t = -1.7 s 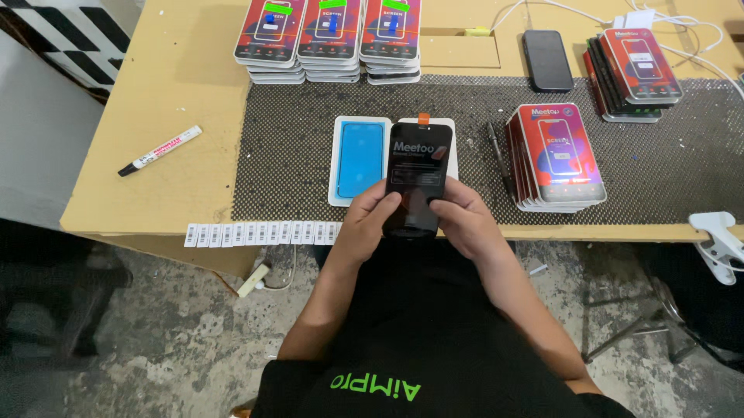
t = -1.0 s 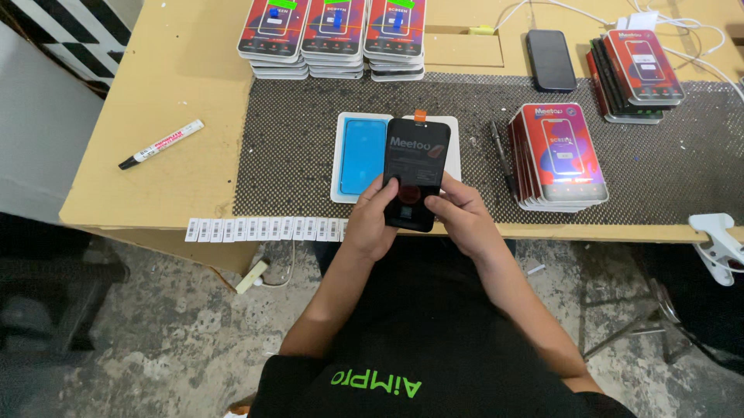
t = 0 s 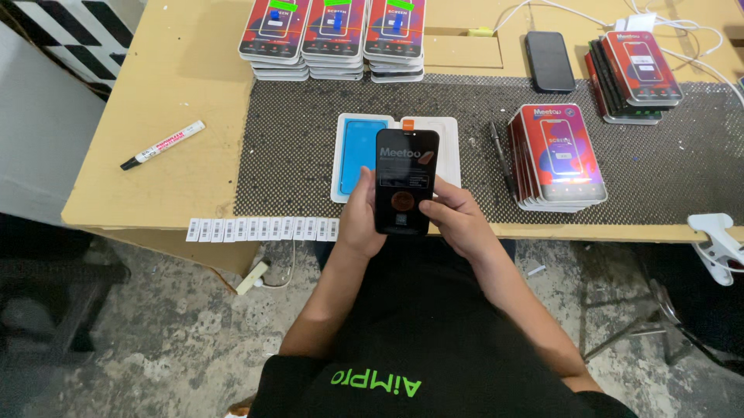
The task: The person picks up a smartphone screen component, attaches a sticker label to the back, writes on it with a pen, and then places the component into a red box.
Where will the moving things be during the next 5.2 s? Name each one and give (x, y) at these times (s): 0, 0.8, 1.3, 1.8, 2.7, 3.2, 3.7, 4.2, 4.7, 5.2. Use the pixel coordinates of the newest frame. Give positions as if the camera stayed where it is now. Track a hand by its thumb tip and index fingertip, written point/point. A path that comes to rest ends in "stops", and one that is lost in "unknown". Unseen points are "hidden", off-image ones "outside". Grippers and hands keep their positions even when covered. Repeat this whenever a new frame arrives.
black smartphone screen with orange tab: (405, 182) (431, 165) (423, 171) (424, 163) (399, 167) (408, 170) (414, 172) (416, 172) (426, 173) (427, 172)
left hand: (366, 172)/(395, 167) (416, 191)/(419, 169) (382, 175)/(407, 180) (405, 190)/(406, 150) (392, 198)/(387, 159) (404, 212)/(407, 163) (406, 214)/(416, 171) (405, 211)/(423, 173) (411, 214)/(428, 170) (412, 214)/(428, 172)
right hand: (421, 203)/(412, 164) (443, 188)/(439, 164) (436, 195)/(430, 170) (422, 197)/(424, 159) (424, 208)/(416, 177) (425, 211)/(413, 189) (427, 202)/(422, 191) (432, 199)/(425, 191) (424, 198)/(428, 196) (423, 203)/(431, 202)

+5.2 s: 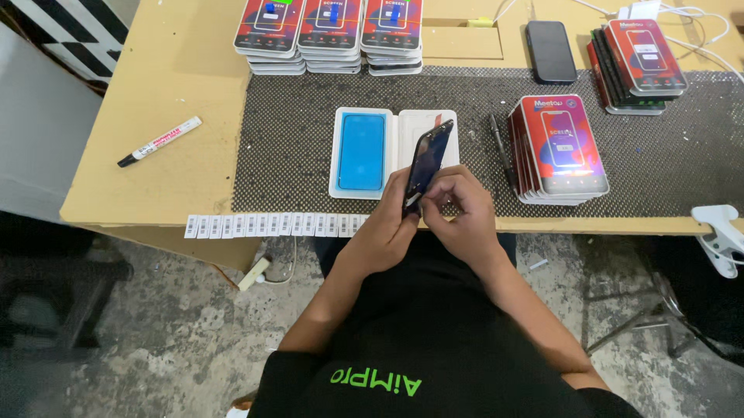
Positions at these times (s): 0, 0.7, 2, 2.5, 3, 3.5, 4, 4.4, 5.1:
black smartphone screen with orange tab: (425, 166) (425, 165) (410, 164) (431, 172) (440, 183) stops
left hand: (411, 208)/(426, 165) (411, 207)/(423, 158) (403, 199)/(391, 150) (394, 202)/(369, 156) (394, 217)/(363, 167) (385, 218)/(358, 170) (382, 215)/(356, 171) (395, 226)/(360, 170) (383, 222)/(364, 167)
right hand: (421, 197)/(430, 196) (418, 198)/(438, 197) (431, 193)/(432, 168) (438, 200)/(439, 177) (450, 211)/(450, 190) stops

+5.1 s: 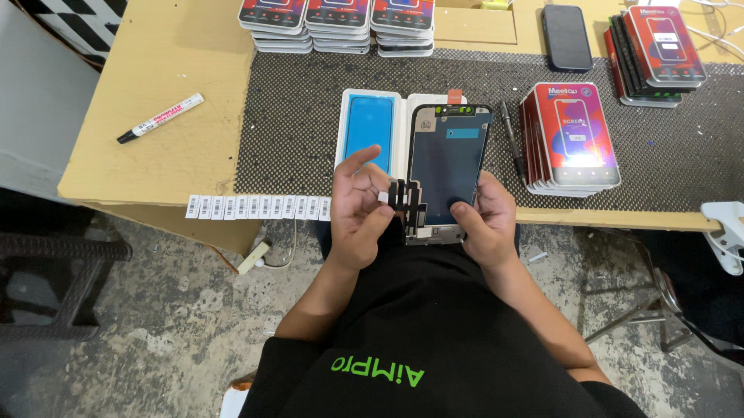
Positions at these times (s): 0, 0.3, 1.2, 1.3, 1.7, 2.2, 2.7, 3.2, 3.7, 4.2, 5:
black smartphone screen with orange tab: (446, 172) (447, 168) (446, 162) (446, 162) (447, 161) (445, 163) (448, 164) (446, 167) (450, 162) (432, 147) (427, 145)
left hand: (391, 207)/(372, 150) (393, 202)/(376, 143) (406, 195)/(398, 140) (404, 196)/(397, 140) (389, 200)/(393, 137) (415, 198)/(397, 138) (422, 198)/(421, 153) (427, 183)/(427, 147) (448, 224)/(446, 165) (429, 203)/(422, 144) (422, 208)/(417, 141)
right hand: (454, 200)/(455, 180) (456, 196)/(458, 178) (451, 193)/(453, 173) (450, 192)/(452, 173) (457, 190)/(459, 170) (455, 190)/(456, 169) (436, 188)/(453, 160) (439, 180)/(453, 156) (445, 171)/(453, 157) (426, 203)/(432, 164) (427, 203)/(432, 154)

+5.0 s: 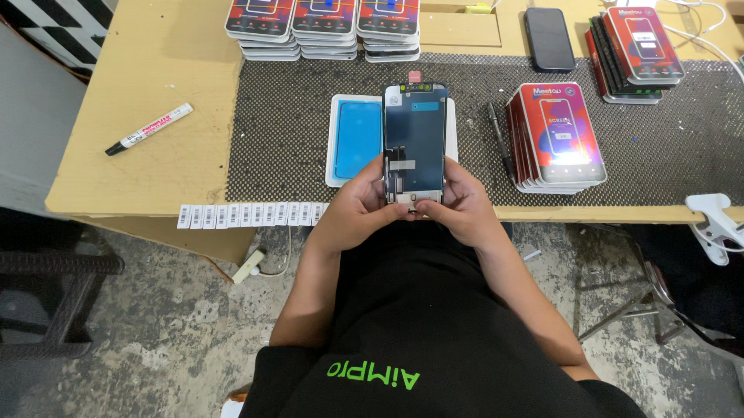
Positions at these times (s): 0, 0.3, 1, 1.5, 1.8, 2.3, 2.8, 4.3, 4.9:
black smartphone screen with orange tab: (415, 147) (421, 155) (424, 157) (419, 164) (413, 168) (418, 171) (414, 174) (422, 211) (441, 177)
left hand: (412, 210)/(404, 144) (412, 220)/(410, 155) (405, 206)/(419, 168) (389, 187)/(408, 178) (378, 185)/(398, 181) (386, 186)/(398, 198) (383, 176)/(402, 171) (397, 176)/(404, 141) (415, 217)/(424, 169)
right hand: (417, 205)/(421, 156) (423, 216)/(420, 179) (434, 210)/(428, 188) (435, 188)/(425, 185) (435, 192)/(425, 186) (451, 179)/(437, 172) (440, 178)/(426, 164) (451, 173)/(445, 155) (484, 147)/(492, 128)

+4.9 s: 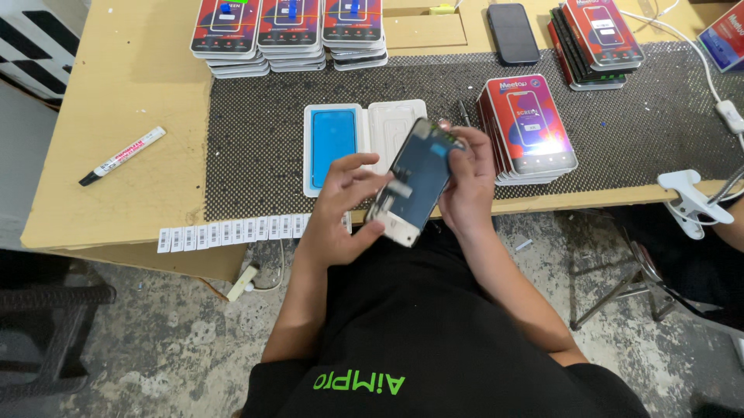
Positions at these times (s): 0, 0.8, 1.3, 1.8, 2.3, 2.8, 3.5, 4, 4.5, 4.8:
black smartphone screen with orange tab: (413, 181) (367, 143) (394, 156) (392, 154) (388, 155) (389, 156) (387, 157) (387, 160) (379, 169) (381, 171)
left hand: (388, 224)/(393, 176) (332, 170)/(338, 157) (355, 187)/(365, 172) (346, 187)/(354, 168) (338, 196)/(309, 148) (340, 197)/(312, 148) (340, 187)/(311, 137) (338, 189)/(313, 143) (336, 199)/(327, 146) (328, 188)/(330, 149)
right hand: (453, 147)/(459, 129) (438, 155)/(435, 135) (460, 147)/(460, 141) (468, 162)/(463, 167) (467, 169)/(465, 175) (466, 173)/(466, 179) (463, 177)/(463, 182) (467, 153)/(462, 145) (456, 162)/(455, 153) (452, 161)/(448, 159)

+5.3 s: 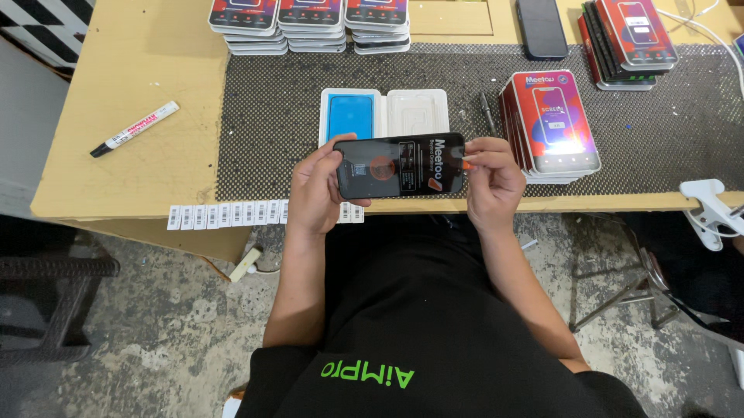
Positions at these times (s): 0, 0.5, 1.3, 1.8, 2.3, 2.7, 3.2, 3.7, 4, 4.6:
black smartphone screen with orange tab: (400, 166) (394, 175) (393, 178) (402, 178) (406, 174) (409, 174) (403, 180) (401, 176) (395, 152) (429, 130)
left hand: (337, 156)/(353, 136) (332, 156)/(347, 139) (335, 155)/(349, 138) (343, 161)/(355, 147) (350, 164)/(361, 149) (354, 167)/(364, 151) (354, 169)/(364, 154) (348, 165)/(358, 150) (340, 157)/(348, 137) (378, 164)/(381, 138)
right hand: (471, 158)/(469, 160) (463, 178)/(468, 172) (459, 182)/(460, 178) (470, 161)/(470, 165) (474, 152)/(476, 153) (481, 153)/(481, 153) (478, 175)/(482, 177) (474, 182)/(475, 183) (504, 160)/(497, 165) (398, 228)/(388, 167)

